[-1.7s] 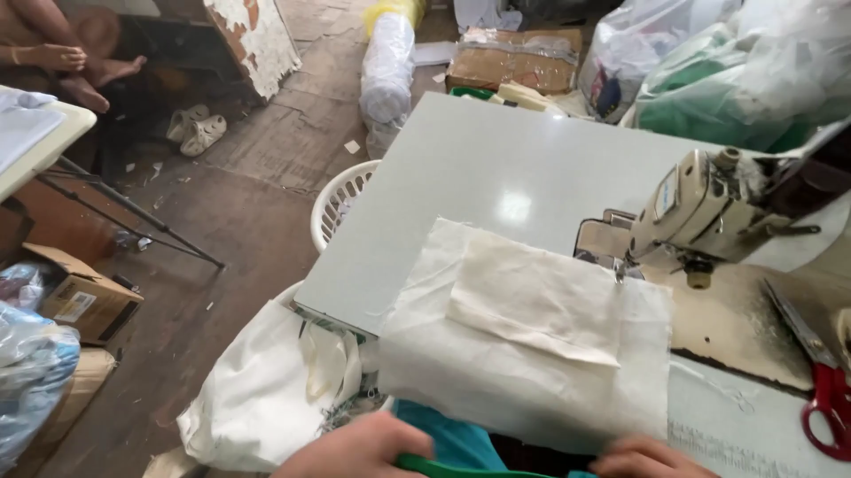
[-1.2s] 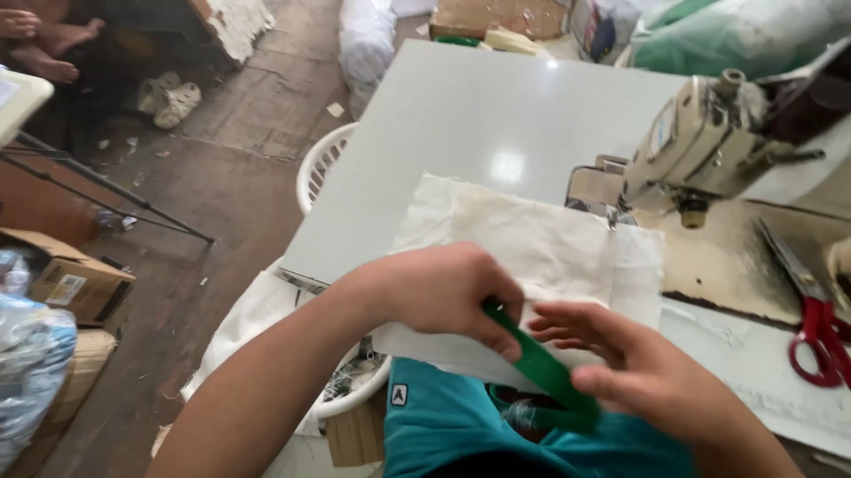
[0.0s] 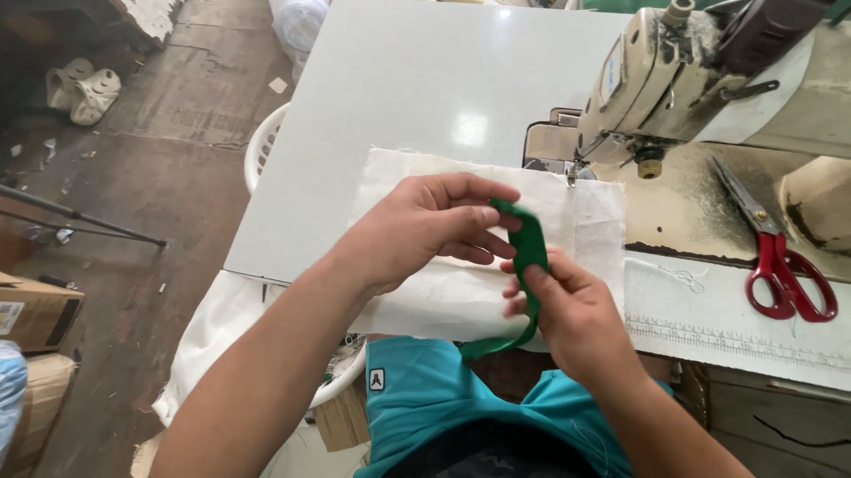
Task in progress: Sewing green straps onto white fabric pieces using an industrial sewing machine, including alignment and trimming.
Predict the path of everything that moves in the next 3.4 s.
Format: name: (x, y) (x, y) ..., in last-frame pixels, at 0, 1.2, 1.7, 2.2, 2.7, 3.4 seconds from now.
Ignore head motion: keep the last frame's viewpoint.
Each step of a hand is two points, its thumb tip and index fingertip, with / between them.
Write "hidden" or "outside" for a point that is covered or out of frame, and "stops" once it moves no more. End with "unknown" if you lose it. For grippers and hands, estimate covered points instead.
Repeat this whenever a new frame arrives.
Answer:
green strap: (529, 266) (553, 252) stops
white fabric panel with pocket: (485, 252) (484, 243) (482, 238) stops
left hand: (497, 216)/(519, 200) (564, 178)/(561, 175) (556, 181)/(555, 181) (561, 180)/(565, 184) (555, 218)/(563, 192) (562, 214)/(565, 188)
right hand: (530, 270)/(510, 264) (562, 240)/(559, 232) (564, 249)/(561, 238) (564, 257)/(563, 229) (562, 267)/(569, 211) (564, 255)/(568, 202)

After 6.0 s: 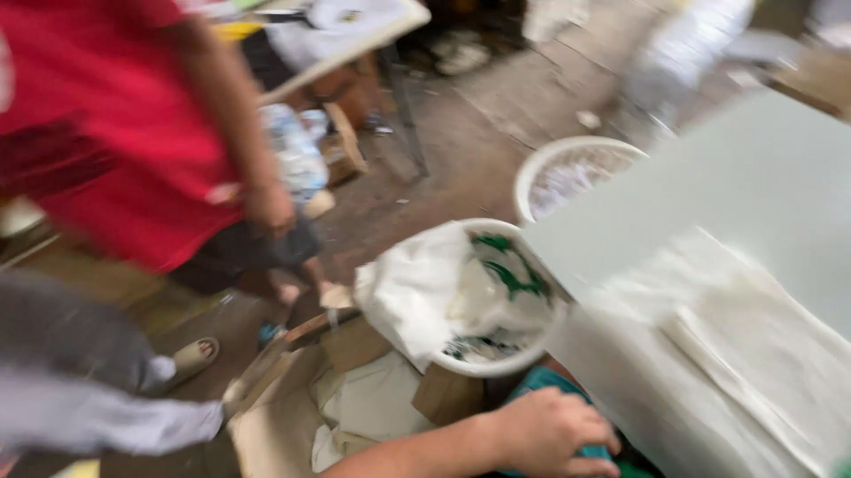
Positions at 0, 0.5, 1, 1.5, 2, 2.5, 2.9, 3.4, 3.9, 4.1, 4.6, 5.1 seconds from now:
green strap: (636, 467) (802, 437) (804, 422) (817, 418) (812, 435) (820, 417) (821, 433) (827, 434) outside (838, 433) (830, 430) (824, 427)
white fabric panel with pocket: (718, 365) (718, 347) (741, 341) (762, 336) (793, 352) (793, 352) (793, 352) (793, 352) (793, 352) (793, 352) (773, 349) (768, 341)
left hand: (609, 465)/(604, 446) outside outside outside (802, 461)/(823, 397) (764, 449)/(789, 423) (759, 470)/(783, 474) outside outside (791, 456)/(820, 440) (813, 429)/outside (823, 439)/outside

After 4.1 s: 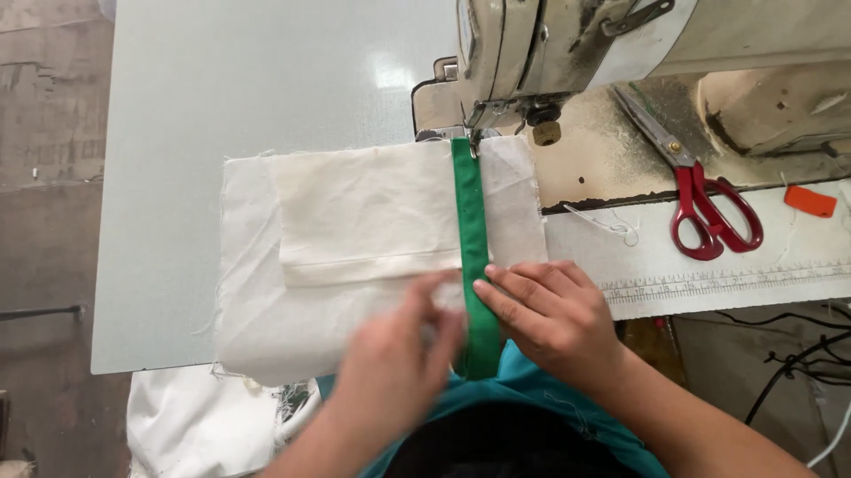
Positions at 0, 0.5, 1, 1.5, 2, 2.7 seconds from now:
green strap: (475, 252) (478, 242) (479, 241) (475, 229) (490, 217) (493, 207)
white fabric panel with pocket: (379, 255) (381, 249) (377, 242) (369, 228) (369, 222) (367, 234)
red-handled scissors: (687, 170) (687, 170) (687, 170) (687, 170) (687, 170) (730, 182)
left hand: (465, 316)/(468, 279) (473, 246)/(469, 204) (482, 249)/(467, 192) (478, 227)/(461, 170) (455, 112)/(460, 63) (469, 77)/(477, 66)
right hand: (493, 302)/(477, 282) (494, 293)/(481, 285) (501, 305)/(483, 267) (493, 285)/(478, 245) (508, 249)/(489, 208) (748, 235)/(750, 210)

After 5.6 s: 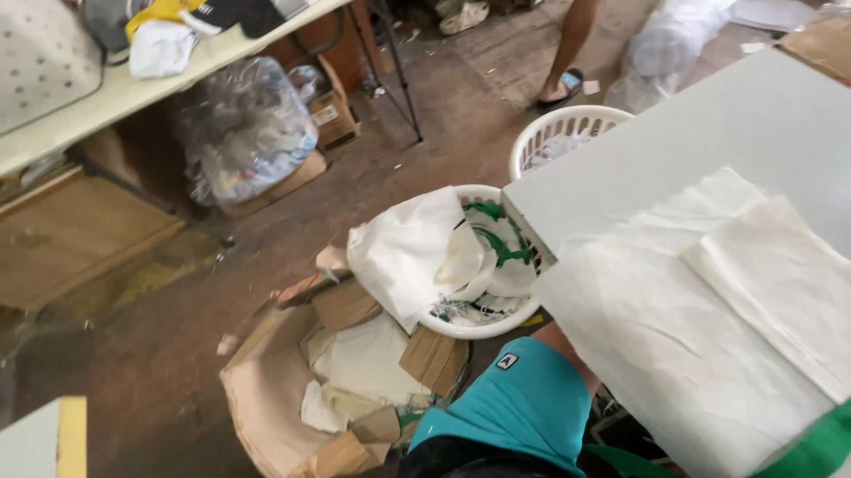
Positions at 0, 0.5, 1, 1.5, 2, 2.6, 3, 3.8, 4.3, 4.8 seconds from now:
green strap: (811, 445) (811, 445) (811, 445) (811, 445) (811, 445) (811, 445) (811, 445) (811, 445) (811, 445) (771, 428)

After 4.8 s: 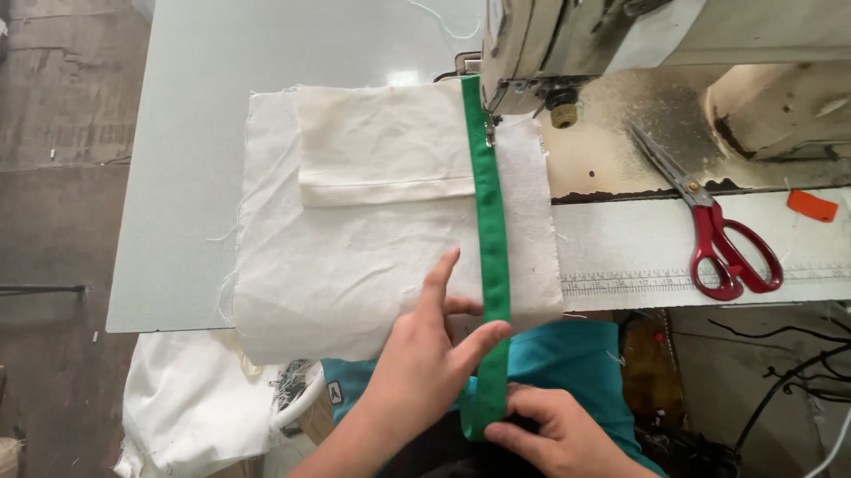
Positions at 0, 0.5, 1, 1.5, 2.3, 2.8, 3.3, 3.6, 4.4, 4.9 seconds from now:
green strap: (492, 252) (501, 215) (493, 207) (490, 195) (496, 175) (524, 195) (527, 201) (492, 190) (489, 183) (487, 164)
white fabric panel with pocket: (396, 219) (396, 219) (397, 213) (395, 205) (397, 172) (395, 182) (395, 182) (398, 184) (399, 175) (390, 148)
left hand: (503, 328)/(457, 251) (495, 302)/(476, 227) (494, 207)/(488, 190) (495, 221)/(479, 195) (493, 323)/(487, 228) (496, 250)/(484, 237) (490, 374)/(462, 372) (470, 268)/(463, 237) (496, 228)/(484, 171) (495, 203)/(484, 145)
right hand: (487, 429)/(479, 429) (515, 261)/(512, 234) (511, 271)/(495, 256) (512, 274)/(497, 245) (515, 300)/(512, 214) (581, 267)/(557, 202) (559, 271)/(561, 219) (535, 286)/(503, 269) (525, 292)/(498, 271) (519, 264)/(494, 238)

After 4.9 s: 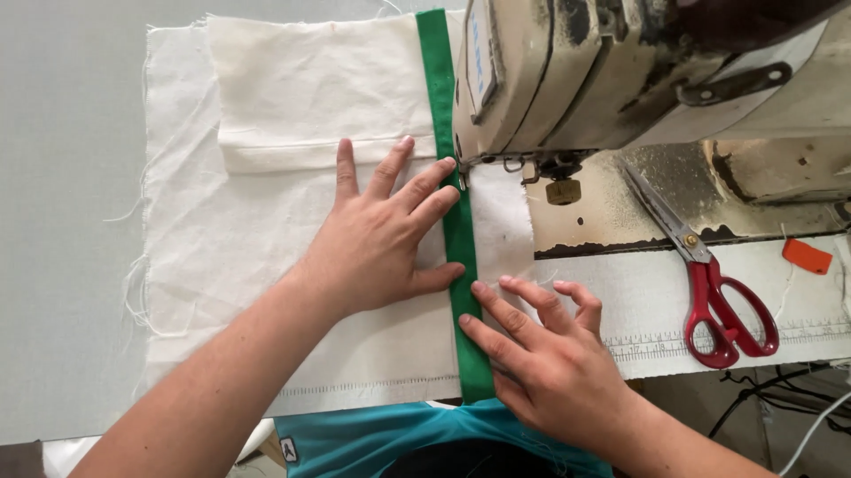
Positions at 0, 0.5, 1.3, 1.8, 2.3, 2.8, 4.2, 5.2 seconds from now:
green strap: (456, 219) (464, 220) (480, 264) (480, 264) (480, 264) (480, 264) (469, 270) (468, 257)
white fabric panel with pocket: (332, 206) (334, 185) (353, 216) stops
metal ruler: hidden hidden hidden outside (778, 399) (452, 428) (454, 448) (456, 448)
left hand: (465, 271)/(453, 195) (450, 44)/outside (579, 397)/(583, 350) outside outside (453, 399)/(431, 309) (464, 409)/(442, 333) (467, 403)/(469, 330)
right hand: (495, 354)/(465, 322) (486, 356)/(463, 306) outside outside outside outside (477, 399)/(471, 370) (479, 398)/(471, 370)

